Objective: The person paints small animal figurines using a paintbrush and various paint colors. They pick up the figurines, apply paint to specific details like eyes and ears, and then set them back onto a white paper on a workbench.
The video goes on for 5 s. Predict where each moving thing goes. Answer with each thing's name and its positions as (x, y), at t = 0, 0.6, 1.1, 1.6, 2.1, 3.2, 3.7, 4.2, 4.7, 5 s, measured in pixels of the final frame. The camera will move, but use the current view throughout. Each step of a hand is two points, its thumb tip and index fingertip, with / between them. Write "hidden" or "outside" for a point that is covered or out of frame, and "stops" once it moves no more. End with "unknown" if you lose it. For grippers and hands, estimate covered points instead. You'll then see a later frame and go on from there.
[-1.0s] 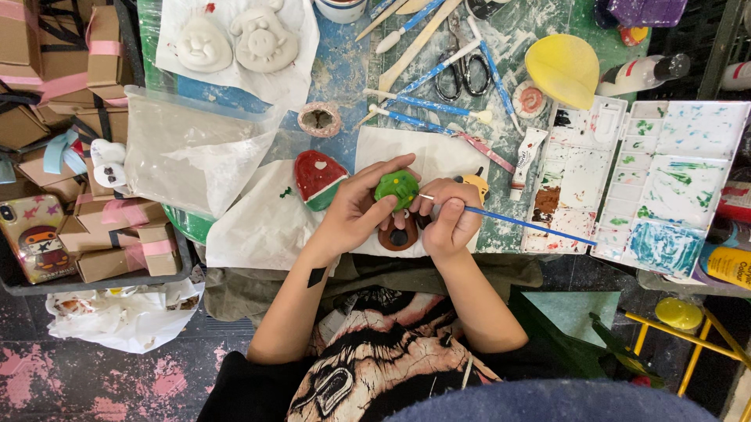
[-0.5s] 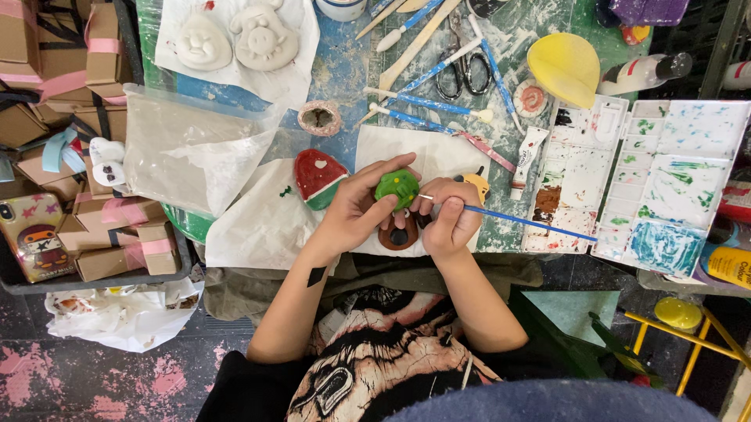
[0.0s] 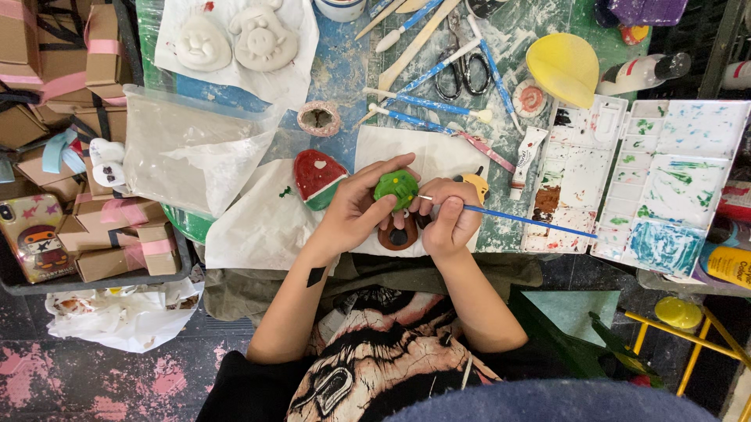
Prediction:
green turtle figurine: (397, 189) (397, 188) (397, 188) (397, 188) (397, 188) (397, 188) (397, 189) (394, 182) (393, 174) (394, 170)
thin blue paintbrush: (508, 217) (508, 216) (509, 215) (509, 214) (507, 216) hidden (509, 213) (516, 225) (502, 220) (601, 228)
left hand: (393, 198)/(409, 157) (394, 198)/(410, 158) (394, 198)/(410, 157) (393, 199)/(410, 157) (393, 198)/(410, 157) (395, 199)/(410, 157) (395, 199)/(410, 157) (391, 195)/(406, 156) (388, 185)/(399, 149) (393, 189)/(397, 142)

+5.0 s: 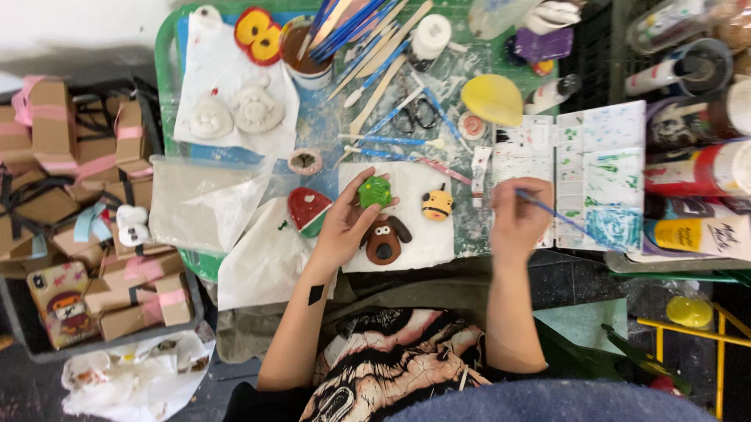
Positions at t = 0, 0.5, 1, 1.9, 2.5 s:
thin blue paintbrush: (554, 213) (591, 151) (580, 175) (580, 180) (579, 182)
right hand: (505, 184)/(514, 185) (534, 137)/(543, 138) (529, 176)/(529, 176) (531, 179)/(535, 181) (530, 178)/(533, 181)

